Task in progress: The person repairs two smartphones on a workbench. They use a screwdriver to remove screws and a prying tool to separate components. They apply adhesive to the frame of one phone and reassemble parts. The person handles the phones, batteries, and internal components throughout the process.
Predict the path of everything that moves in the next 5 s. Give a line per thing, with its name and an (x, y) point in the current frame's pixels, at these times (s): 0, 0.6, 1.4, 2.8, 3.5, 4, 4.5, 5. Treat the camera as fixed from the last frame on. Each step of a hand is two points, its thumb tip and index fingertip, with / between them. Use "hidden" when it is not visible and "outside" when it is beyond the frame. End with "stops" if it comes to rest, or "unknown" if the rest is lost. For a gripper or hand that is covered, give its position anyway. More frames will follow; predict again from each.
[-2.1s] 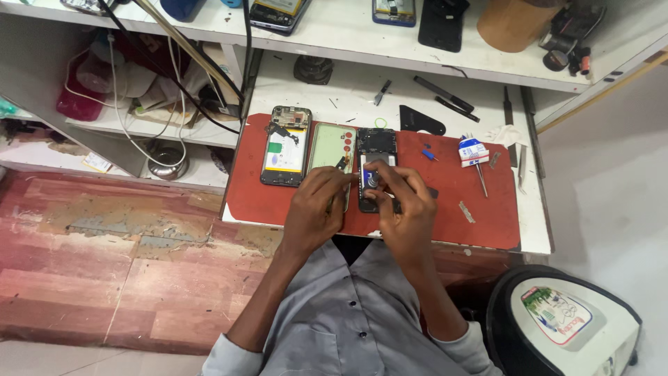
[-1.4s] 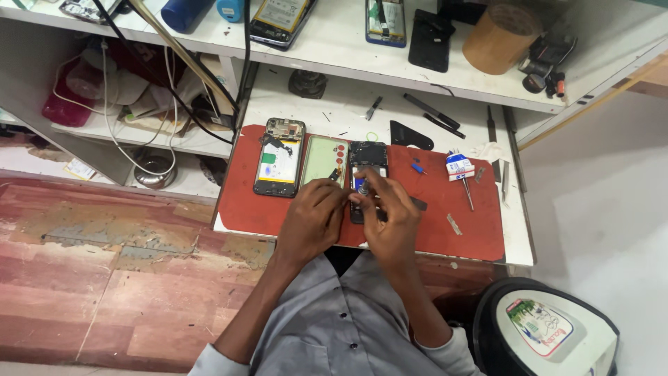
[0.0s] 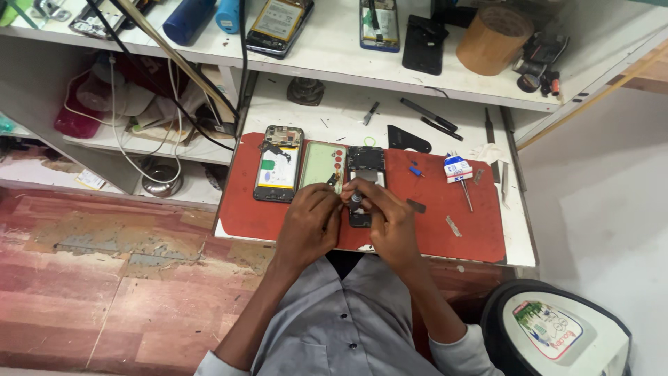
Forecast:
silver precision screwdriver: (356, 197) (364, 193) hidden (414, 185) (412, 186) (413, 189) (419, 191) (419, 192)
left hand: (337, 207)/(341, 198) (350, 218)/(349, 204) (349, 220)/(346, 212) (328, 207)/(324, 203) (366, 223)/(366, 212) (380, 230)/(366, 222) (375, 231)/(369, 226) (384, 232)/(386, 227)
right hand: (370, 198)/(349, 184) (359, 202)/(361, 177) (377, 201)/(361, 171) (409, 187)/(434, 161) (408, 187)/(435, 162) (411, 189)/(437, 164) (419, 189)/(446, 168) (417, 191)/(444, 170)

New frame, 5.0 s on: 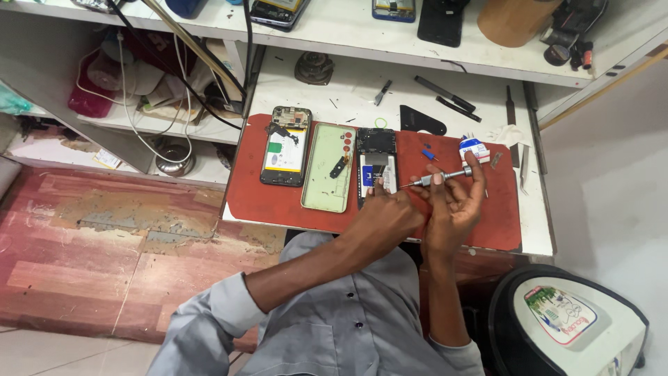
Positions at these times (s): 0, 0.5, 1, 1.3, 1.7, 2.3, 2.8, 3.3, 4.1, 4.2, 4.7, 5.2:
black plastic bottom speaker cover: hidden hidden hidden hidden (370, 159) (318, 147) (319, 159) (320, 170) stops
left hand: (399, 218)/(401, 213) (392, 225)/(395, 223) (391, 209)/(392, 197) (386, 218)/(393, 205) (355, 178)/(371, 160) (335, 147)/(331, 142) (352, 158)/(349, 151) (384, 208)/(382, 203) (388, 207)/(376, 202) (388, 207)/(377, 202) (387, 206)/(375, 203) (382, 205)/(379, 206)
right hand: (437, 176)/(468, 154) (437, 175)/(468, 153) (435, 175)/(466, 154) (434, 175)/(465, 154) (435, 175)/(466, 154) (432, 175)/(463, 154) (433, 176)/(463, 154) (432, 176)/(461, 153) (431, 175)/(461, 153) (431, 175)/(461, 151) (454, 165)/(473, 142) (447, 162)/(468, 143)

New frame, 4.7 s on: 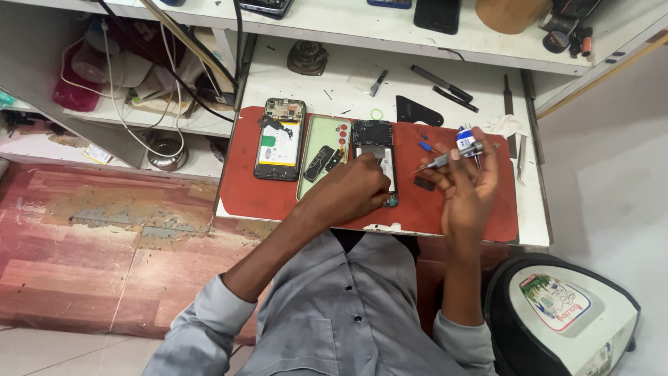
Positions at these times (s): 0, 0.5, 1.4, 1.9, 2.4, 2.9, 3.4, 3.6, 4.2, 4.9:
silver precision screwdriver: (447, 159) (447, 165) (446, 164) (446, 164) (428, 156) stops
open black phone with blue-and-white battery: (376, 161) (376, 161) (376, 161) (376, 161) (376, 161) (373, 161) (383, 157) (381, 159) (390, 158) (395, 161)
small teal circuit board: (390, 201) (390, 201) (390, 201) (390, 201) (390, 201) (375, 195) (371, 200) (365, 205) (381, 212) (391, 216)
left hand: (388, 198)/(376, 194) (383, 196)/(379, 197) (371, 203)/(371, 198) (374, 182)/(381, 178) (366, 209)/(357, 184) (364, 204)/(361, 186) (358, 207)/(362, 188) (362, 206)/(366, 191) (380, 218)/(382, 202) (369, 217)/(391, 201)
right hand: (456, 154)/(476, 130) (449, 151)/(470, 131) (447, 151)/(467, 131) (433, 167)/(449, 140) (419, 148)/(432, 130) (378, 134)/(385, 120) (393, 161)/(408, 117) (408, 160)/(385, 137) (460, 152)/(382, 134) (459, 159)/(403, 134)

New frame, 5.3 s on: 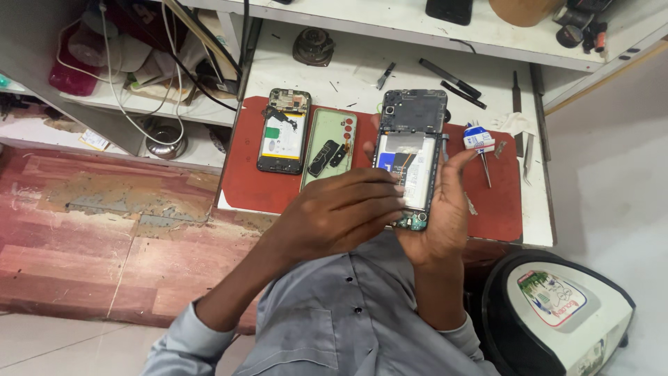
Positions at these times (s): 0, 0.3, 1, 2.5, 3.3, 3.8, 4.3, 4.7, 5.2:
open black phone with blue-and-white battery: (407, 160) (409, 160) (411, 165) (405, 168) (392, 172) (401, 168) (399, 163) (406, 165) (401, 171)
small teal circuit board: (410, 220) (408, 223) (406, 221) (407, 225) (393, 226) (379, 222) (385, 224) (390, 210) (424, 238)
left hand: (395, 225)/(399, 204) (387, 236)/(394, 209) (378, 226)/(390, 205) (385, 232)/(389, 211) (374, 218)/(378, 214) (373, 212)/(370, 211) (368, 231)/(361, 224) (382, 226)/(370, 189) (396, 252)/(390, 225)
right hand: (476, 151)/(410, 127) (477, 156)/(412, 128) (465, 159)/(402, 134) (464, 163)/(409, 138) (452, 160)/(390, 145) (468, 155)/(399, 131) (472, 148)/(390, 128) (474, 151)/(399, 123) (464, 156)/(400, 125)

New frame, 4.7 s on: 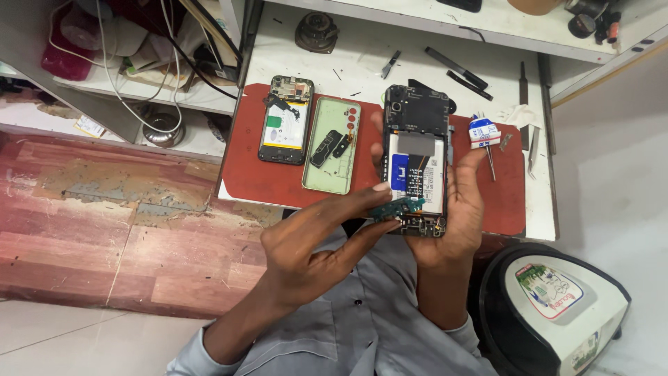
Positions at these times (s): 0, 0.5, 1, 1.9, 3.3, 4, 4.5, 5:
open black phone with blue-and-white battery: (415, 160) (410, 166) (407, 164) (388, 154) (389, 153) (391, 153) (393, 152) (396, 155)
small teal circuit board: (398, 208) (432, 238) (449, 262) (438, 247) (325, 143) (331, 152) (337, 163) (327, 151)
left hand: (391, 227)/(379, 188) (405, 255)/(400, 227) (420, 272)/(420, 250) (413, 255)/(418, 237) (325, 155)/(319, 140) (316, 163)/(317, 160) (322, 166)/(322, 167) (319, 143)/(319, 135)
right hand: (488, 147)/(409, 115) (477, 151)/(411, 117) (475, 152)/(407, 119) (436, 139)/(381, 123) (436, 140)/(382, 120) (437, 141)/(385, 125) (442, 141)/(387, 122) (443, 142)/(393, 119)

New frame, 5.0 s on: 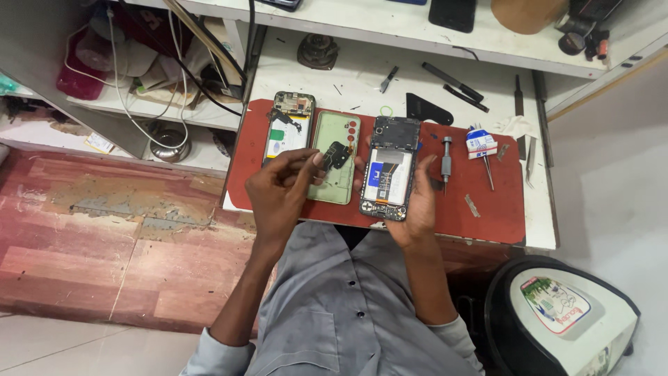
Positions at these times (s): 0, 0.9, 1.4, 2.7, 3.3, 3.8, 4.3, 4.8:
open black phone with blue-and-white battery: (390, 168) (407, 161) (394, 172) (376, 168) (368, 168) (379, 176) stops
light green phone back cover: (334, 157) (334, 157) (334, 157) (332, 160) (330, 162) (336, 161) (373, 166) (387, 171)
black plastic bottom speaker cover: (332, 156) (332, 156) (332, 156) (332, 156) (332, 156) (327, 154) (364, 156) (379, 163)
small teal circuit board: (325, 165) (307, 155) (338, 158) (340, 164) (340, 164) (338, 162) (377, 166) (381, 181)
left hand: (317, 157)/(317, 150) (308, 159)/(303, 149) (332, 149)/(330, 141) (359, 203)/(357, 174) (356, 209)/(352, 179) (356, 203)/(342, 169) (393, 214)/(387, 194) (397, 235)/(377, 166)
right hand: (435, 156)/(387, 135) (450, 146)/(406, 125) (426, 145)/(400, 134) (385, 162)/(411, 138) (385, 161)/(408, 139) (432, 154)/(424, 146) (416, 154)/(418, 141) (384, 175)/(419, 147)

